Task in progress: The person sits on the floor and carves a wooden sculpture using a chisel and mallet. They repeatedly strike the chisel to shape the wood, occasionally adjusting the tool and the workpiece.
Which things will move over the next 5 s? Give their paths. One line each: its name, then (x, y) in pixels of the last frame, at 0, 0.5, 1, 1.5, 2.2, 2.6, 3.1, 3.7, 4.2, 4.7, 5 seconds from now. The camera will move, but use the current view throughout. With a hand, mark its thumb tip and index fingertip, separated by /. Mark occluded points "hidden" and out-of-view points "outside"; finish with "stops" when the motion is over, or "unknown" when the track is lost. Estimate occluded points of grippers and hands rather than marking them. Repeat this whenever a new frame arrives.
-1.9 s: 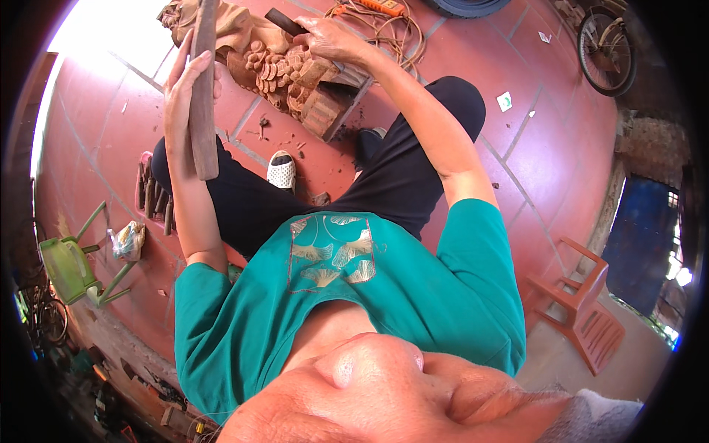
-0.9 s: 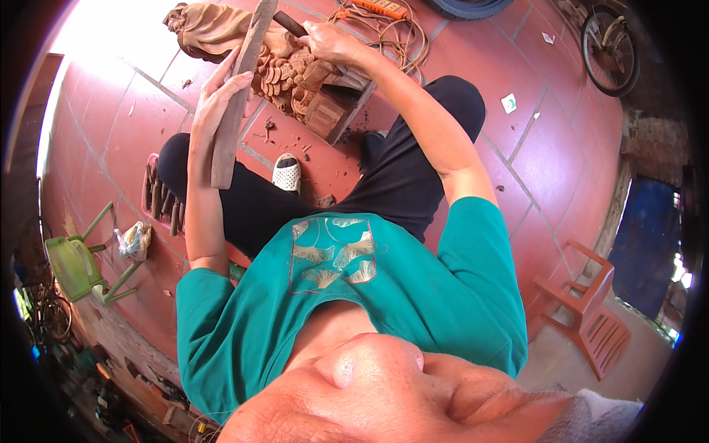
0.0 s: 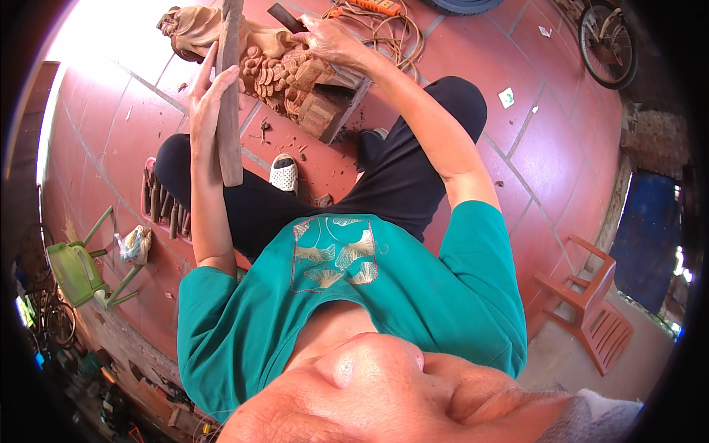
long flat wooden mallet: (228, 89) (232, 96) (220, 96) (204, 76) (213, 81) (210, 79) (215, 81) (208, 76) (222, 79) (220, 80) (227, 82)
left hand: (235, 68)/(221, 45) (240, 72)/(227, 45) (230, 72)/(225, 48) (219, 50)/(217, 31) (223, 55)/(220, 37) (223, 51)/(217, 31) (226, 54)/(219, 35) (222, 47)/(214, 31) (235, 49)/(229, 32) (234, 48)/(232, 29) (238, 55)/(233, 36)
right hand: (300, 37)/(300, 26) (300, 36)/(293, 25) (297, 42)/(298, 26) (289, 45)/(284, 30) (285, 44)/(295, 36) (286, 46)/(293, 35) (289, 46)/(291, 34) (289, 49)/(291, 34) (294, 45)/(297, 33) stops

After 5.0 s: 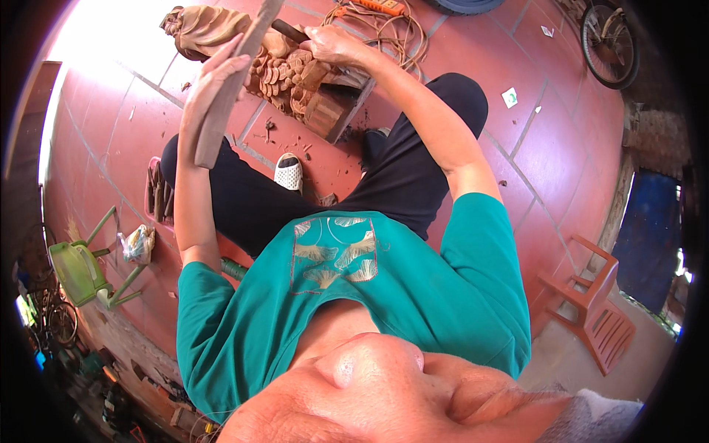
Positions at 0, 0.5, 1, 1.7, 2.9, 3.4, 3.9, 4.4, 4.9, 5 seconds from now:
long flat wooden mallet: (232, 81) (206, 74) (208, 71) (229, 80) (236, 82) (214, 67) (215, 80) (210, 76) (203, 70) (213, 74)
dark-handled chisel: (308, 42) (302, 46) (326, 38) (319, 33) (312, 36) (310, 39) (305, 43) stops
left hand: (243, 54)/(237, 35) (222, 49)/(217, 33) (216, 42)/(222, 31) (245, 52)/(251, 48) (253, 57)/(254, 51) (230, 34)/(231, 39) (240, 51)/(237, 52) (233, 40)/(233, 45) (226, 39)/(223, 43) (238, 47)/(235, 51)
right hand: (296, 45)/(303, 33) (297, 49)/(304, 44) (320, 40)/(325, 33) (307, 33)/(309, 19) (305, 40)/(302, 25) (294, 50)/(299, 30) (299, 47)/(296, 29) (293, 51)/(295, 31) stops

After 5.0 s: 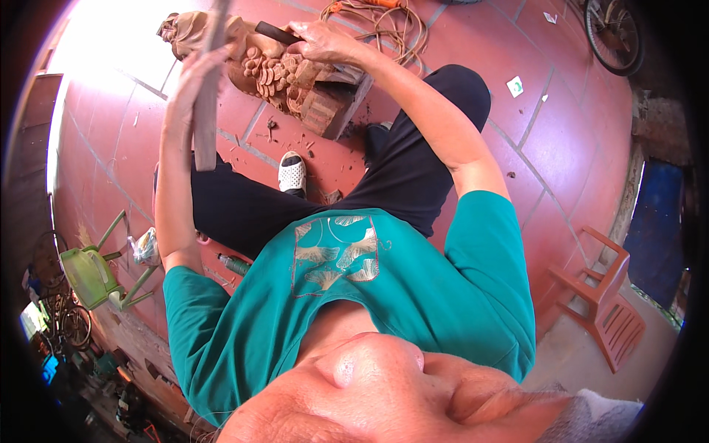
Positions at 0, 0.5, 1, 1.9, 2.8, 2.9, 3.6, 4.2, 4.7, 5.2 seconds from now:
long flat wooden mallet: (207, 80) (226, 86) (225, 87) (229, 86) (212, 83) (203, 82) (224, 79) (197, 76) (198, 78) (211, 78)
left hand: (229, 51)/(228, 55) (244, 62)/(243, 61) (249, 60)/(247, 52) (252, 61)/(249, 61) (229, 56)/(230, 57) (222, 52)/(223, 53) (247, 48)/(249, 45) (209, 43)/(206, 46) (214, 49)/(216, 52) (232, 54)/(229, 55)
right hand: (288, 51)/(285, 33) (284, 54)/(288, 35) (290, 53)/(292, 35) (292, 51)/(288, 34) (295, 55)/(301, 44) (296, 55)/(301, 44) (284, 53)/(287, 33) (292, 52)/(293, 36) (294, 52)/(299, 41) (297, 54)/(302, 45)

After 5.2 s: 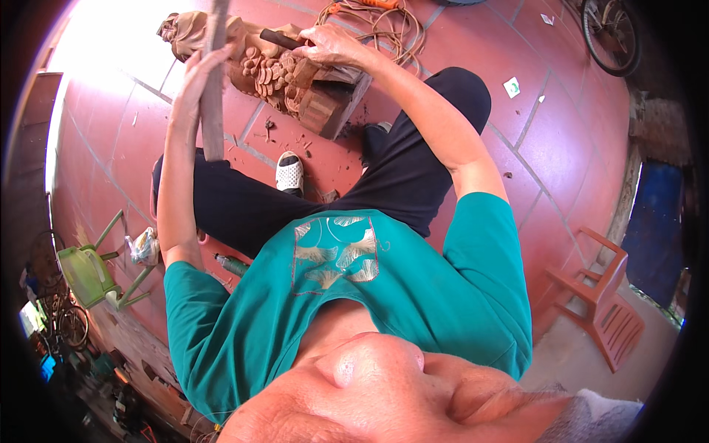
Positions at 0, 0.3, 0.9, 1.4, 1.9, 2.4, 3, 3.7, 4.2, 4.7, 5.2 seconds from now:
long flat wooden mallet: (212, 75) (227, 81) (219, 78) (219, 86) (228, 88) (224, 86) (211, 72) (223, 83) (207, 77) stops
dark-handled chisel: (301, 48) (303, 49) (300, 45) (303, 47) (303, 48) (307, 46) (306, 46) (308, 42) (308, 43) (312, 37) (316, 37)
left hand: (233, 52)/(229, 53) (252, 55)/(250, 52) (239, 53)/(233, 51) (240, 66)/(235, 64) (249, 71)/(248, 66) (248, 65)/(246, 58) (229, 48)/(228, 46) (247, 61)/(247, 56) (223, 51)/(226, 46) stops
right hand: (296, 53)/(302, 45) (292, 54)/(304, 44) (290, 56)/(300, 39) (295, 54)/(303, 41) (298, 54)/(308, 44) (303, 52)/(311, 43) (297, 55)/(309, 44) (298, 48)/(316, 41) (298, 51)/(314, 45) (301, 44)/(318, 38) (306, 44)/(316, 30)

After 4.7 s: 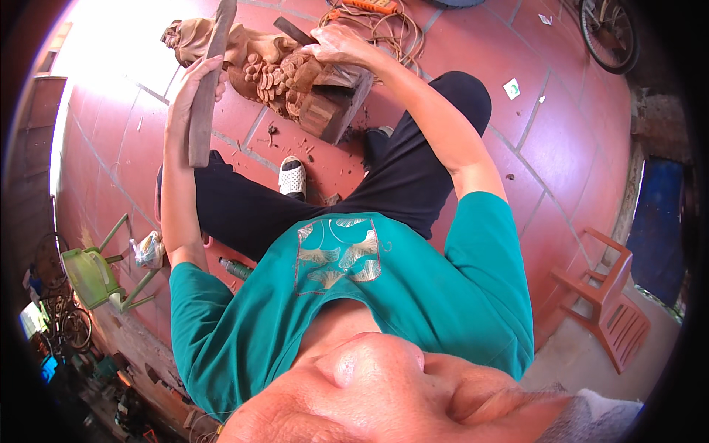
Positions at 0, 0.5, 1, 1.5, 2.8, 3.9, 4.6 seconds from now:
long flat wooden mallet: (206, 81) (205, 85) (210, 88) (216, 88) (195, 82) (225, 90) (210, 82)
left hand: (219, 56)/(221, 58) (220, 55)/(223, 56) (226, 58)/(227, 56) (236, 59)/(236, 57) (206, 55)/(209, 57) (243, 72)/(243, 62) (223, 54)/(224, 54)
right hand: (300, 50)/(317, 43) (304, 50)/(314, 35) (291, 49)/(301, 38) (295, 55)/(292, 40) (298, 57)/(307, 50) (300, 57)/(312, 49) (302, 49)/(318, 42)

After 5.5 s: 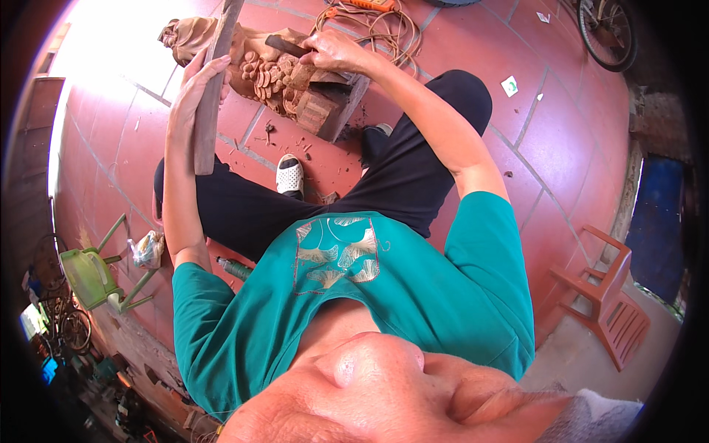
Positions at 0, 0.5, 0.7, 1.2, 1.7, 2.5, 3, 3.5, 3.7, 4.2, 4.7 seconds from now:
long flat wooden mallet: (211, 84) (209, 85) (214, 87) (229, 97) (203, 91) (216, 98) (214, 92) (215, 91) (210, 89) (208, 93) (211, 95)
dark-handled chisel: (306, 54) (301, 42) (299, 47) (303, 50) (296, 53) (298, 57) (300, 57) (301, 57) (304, 48) (319, 41) (304, 38)
left hand: (226, 55)/(227, 52) (226, 56)/(226, 53) (230, 58)/(231, 49) (249, 81)/(242, 56) (209, 62)/(203, 51) (226, 72)/(218, 60) (225, 67)/(222, 57) (225, 66)/(221, 54) (216, 64)/(217, 52) (215, 67)/(215, 54) (220, 68)/(218, 54)
right hand: (301, 60)/(305, 49) (292, 50)/(292, 39) (295, 50)/(295, 43) (298, 62)/(305, 54) (286, 64)/(299, 53) (294, 65)/(305, 57) (298, 63)/(303, 53) (296, 64)/(302, 52) (295, 57)/(303, 45) (308, 48)/(315, 33) (289, 52)/(303, 33)

